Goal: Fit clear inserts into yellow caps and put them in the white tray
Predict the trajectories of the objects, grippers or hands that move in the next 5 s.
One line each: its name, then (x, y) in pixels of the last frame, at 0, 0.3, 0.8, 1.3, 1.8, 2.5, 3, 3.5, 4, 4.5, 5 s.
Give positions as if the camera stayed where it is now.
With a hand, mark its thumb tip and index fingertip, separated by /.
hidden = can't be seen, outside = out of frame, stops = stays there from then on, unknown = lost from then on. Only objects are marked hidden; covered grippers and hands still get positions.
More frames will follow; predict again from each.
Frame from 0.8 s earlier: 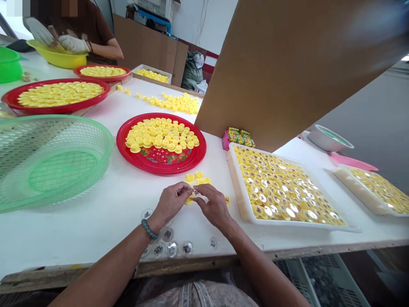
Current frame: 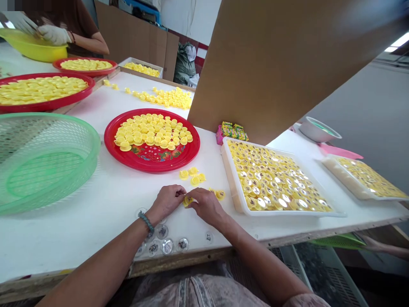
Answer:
yellow plastic cap: (188, 202) (187, 202) (188, 203) hidden hidden hidden (208, 197) hidden hidden hidden hidden
clear round insert: (190, 200) (189, 200) (189, 200) hidden hidden hidden (208, 196) hidden hidden hidden hidden
yellow plastic cap: (195, 181) (195, 181) (195, 181) (195, 181) (195, 181) (195, 181) (188, 194) (181, 197) stops
clear round insert: (209, 237) (209, 237) (209, 237) (209, 237) (209, 237) (209, 237) (212, 238) (200, 206) (181, 198) (184, 195) (188, 193)
left hand: (184, 195)/(188, 196) (184, 197)/(186, 197) (191, 199)/(186, 196) (192, 202)/(185, 198) (195, 203)/(190, 200) (182, 190)/(179, 184) (191, 198)/(192, 193) (187, 194)/(188, 185) (186, 190)/(186, 189) (184, 196)/(186, 181) (188, 192)/(184, 179)
right hand: (190, 204)/(186, 200) (190, 204)/(187, 202) (190, 202)/(187, 201) (195, 210)/(191, 211) (193, 208)/(193, 210) (196, 187)/(193, 188) (210, 239)/(206, 232) (199, 201)/(199, 202) (187, 200)/(181, 195) (182, 204)/(185, 192) (187, 198)/(185, 186)

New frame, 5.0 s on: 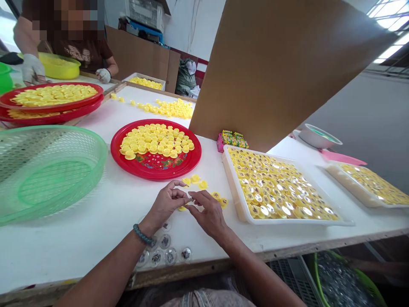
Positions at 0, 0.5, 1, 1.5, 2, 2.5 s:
clear round insert: (190, 200) (192, 199) (198, 205) (190, 206) (191, 205) (197, 205)
left hand: (190, 199)/(186, 186) (186, 209)/(190, 199) (187, 212)/(191, 204) (184, 209)/(185, 208) (190, 208)/(187, 205) (194, 204)/(185, 204)
right hand: (190, 206)/(188, 194) (192, 204)/(192, 195) (195, 212)/(197, 205) (191, 208)/(188, 205) (190, 211)/(191, 210) (191, 211)/(196, 210)

